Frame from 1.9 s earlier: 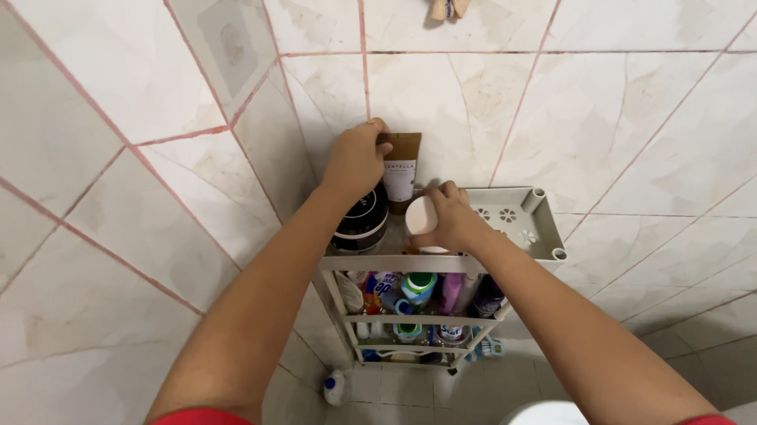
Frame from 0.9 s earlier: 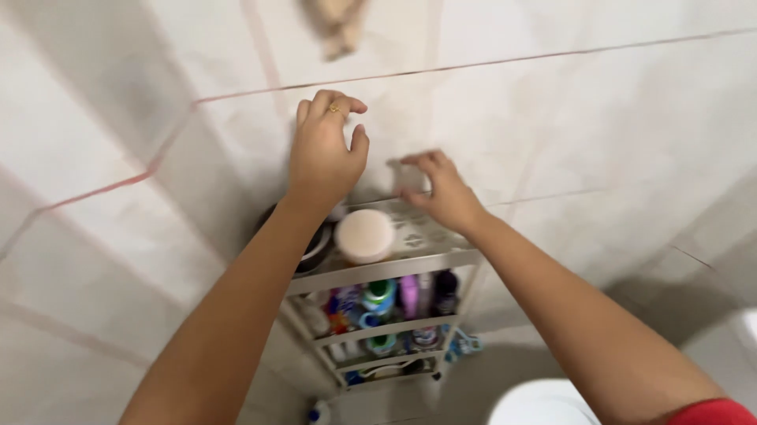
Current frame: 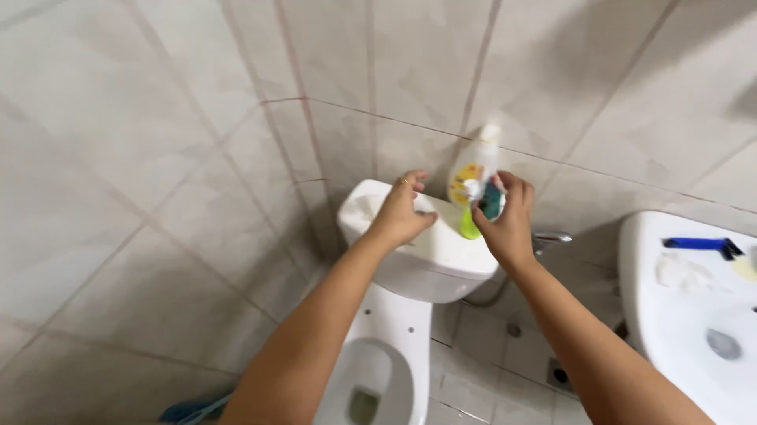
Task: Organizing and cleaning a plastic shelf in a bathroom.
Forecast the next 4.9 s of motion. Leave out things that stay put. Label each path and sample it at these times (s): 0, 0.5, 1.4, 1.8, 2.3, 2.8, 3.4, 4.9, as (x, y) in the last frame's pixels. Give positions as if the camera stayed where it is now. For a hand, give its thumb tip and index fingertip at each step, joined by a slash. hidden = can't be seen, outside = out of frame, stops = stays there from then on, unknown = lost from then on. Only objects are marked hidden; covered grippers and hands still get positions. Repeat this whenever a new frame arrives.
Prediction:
green cup with toothbrushes and toothpaste: (474, 220) (477, 219) (379, 212) (94, 286) outside outside outside outside
left hand: (433, 217)/(423, 175) (482, 237)/(460, 195) (393, 218)/(366, 188) (101, 291)/(22, 253) outside outside outside (707, 247)/(704, 222)
right hand: (478, 210)/(498, 174) (481, 240)/(507, 210) (389, 217)/(391, 190) (117, 287)/(107, 239) outside outside outside (733, 267)/(729, 262)

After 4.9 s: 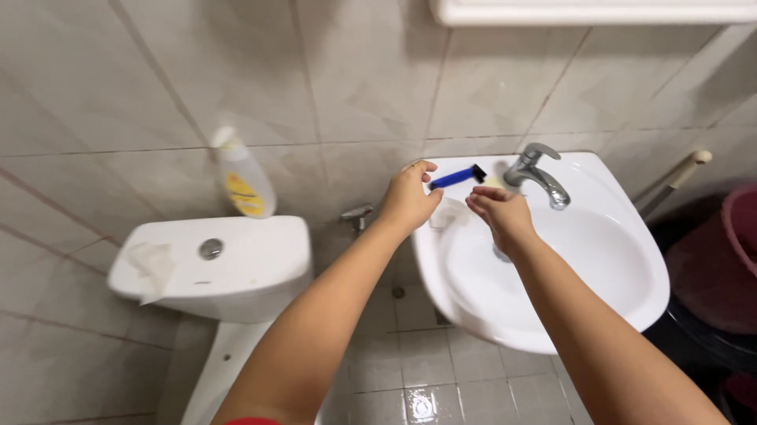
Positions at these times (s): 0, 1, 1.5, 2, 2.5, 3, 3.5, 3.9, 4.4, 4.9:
blue razor: (457, 178) (452, 160) (221, 205) outside hidden hidden outside outside outside outside
left hand: (440, 190)/(433, 168) (444, 175)/(439, 174) (227, 233)/(217, 224) outside unknown
right hand: (474, 197)/(474, 191) (452, 163)/(451, 168) (234, 206)/(237, 207) outside unknown

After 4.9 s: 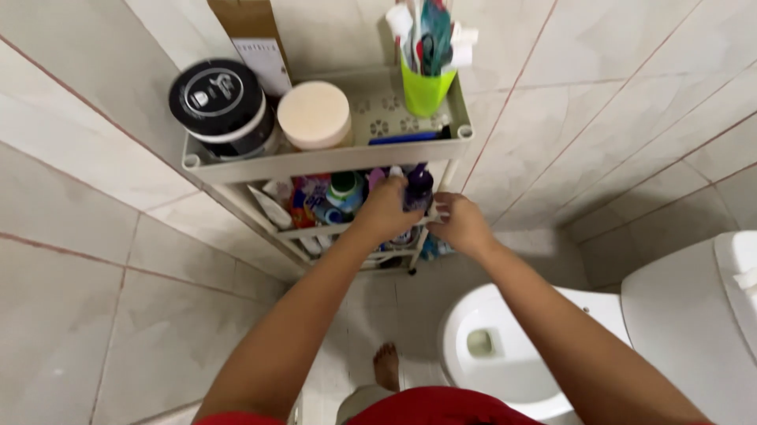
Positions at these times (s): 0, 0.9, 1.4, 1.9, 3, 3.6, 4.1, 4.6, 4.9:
dark purple pump bottle: (418, 189) (408, 179) (402, 192) (529, 218) outside outside stops
left hand: (422, 216)/(408, 189) (416, 176)/(405, 171) (403, 196)/(396, 181) (516, 264)/(523, 204) outside outside (384, 253)/(378, 222) (354, 205)/(322, 179) (363, 197)/(336, 179)
right hand: (428, 227)/(434, 201) (403, 189)/(424, 162) (401, 207)/(420, 169) (541, 239)/(583, 197) outside outside (455, 275)/(446, 260) (347, 221)/(358, 190) (340, 222)/(354, 191)

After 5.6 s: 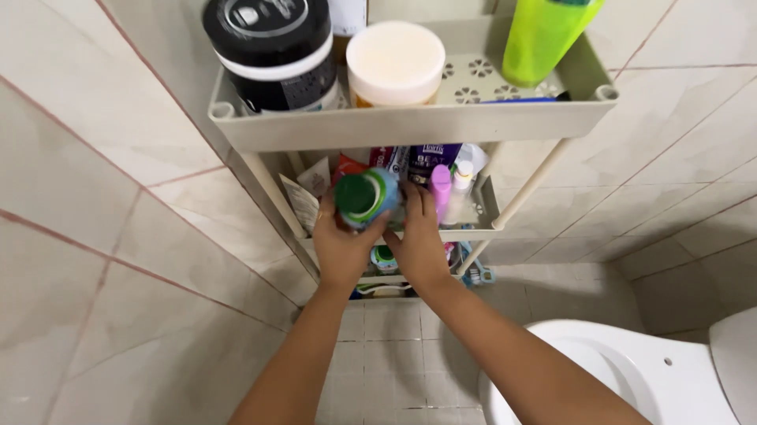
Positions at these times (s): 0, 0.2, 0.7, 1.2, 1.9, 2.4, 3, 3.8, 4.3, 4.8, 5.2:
green-capped bottle with blue label: (367, 198) (357, 218) (697, 193) outside outside outside outside stops
large white tube with black print: (300, 204) (300, 204) (300, 204) (300, 204) (300, 204) (300, 204) (300, 204) (300, 204) (319, 227) (331, 217) (408, 231)
left hand: (386, 215)/(356, 189) (380, 239)/(342, 201) (704, 245)/(655, 160) outside outside outside outside (350, 246)/(328, 215) (319, 232)/(293, 199) (312, 222)/(286, 188) (396, 211)/(390, 202)
right hand: (385, 230)/(406, 179) (381, 254)/(400, 196) (636, 264)/(730, 193) outside outside outside outside (428, 238)/(421, 219) (313, 215)/(314, 188) (344, 203)/(343, 195) (448, 203)/(443, 196)

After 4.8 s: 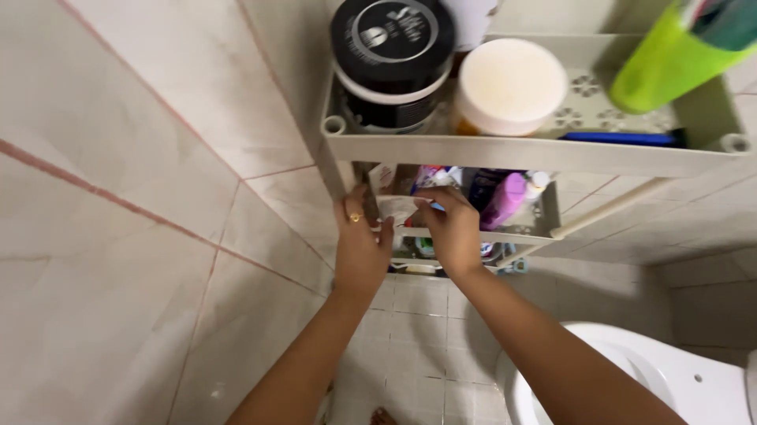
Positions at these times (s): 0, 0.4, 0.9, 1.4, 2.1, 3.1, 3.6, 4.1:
large white tube with black print: (397, 210) (500, 247) outside outside outside hidden hidden hidden
left hand: (388, 221)/(367, 186) (490, 236)/(484, 227) outside outside outside (588, 243)/(607, 230) (389, 187)/(376, 166) (389, 179)/(385, 167)
right hand: (419, 204)/(417, 195) (540, 231)/(535, 223) outside outside outside (723, 252)/(703, 236) (441, 220)/(428, 182) (388, 186)/(385, 179)

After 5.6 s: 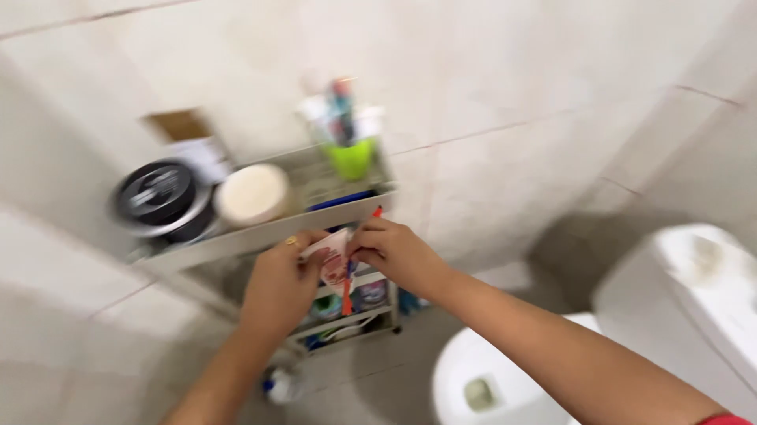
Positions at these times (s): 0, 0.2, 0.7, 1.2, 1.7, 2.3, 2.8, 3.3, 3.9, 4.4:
small white tube with pink print: (330, 257) (451, 229) outside outside outside outside hidden hidden hidden hidden
orange Tide sachet: (354, 266) (496, 240) outside outside outside outside hidden hidden hidden hidden
pink bottle: (331, 249) (331, 249) (331, 249) (331, 249) (331, 249) (331, 249) (331, 249) (325, 248) (330, 249) (314, 266)
left hand: (321, 254)/(324, 238) (445, 224)/(446, 208) outside outside outside (721, 232)/(749, 211) (404, 268)/(407, 251) (328, 265)/(301, 239) (338, 258)/(321, 252) (321, 281)/(306, 268)
right hand: (356, 258)/(351, 252) (479, 236)/(474, 228) outside outside outside (752, 281)/(738, 263) (455, 255)/(443, 250) (335, 269)/(339, 236) (332, 277)/(335, 251) (332, 286)/(326, 251)

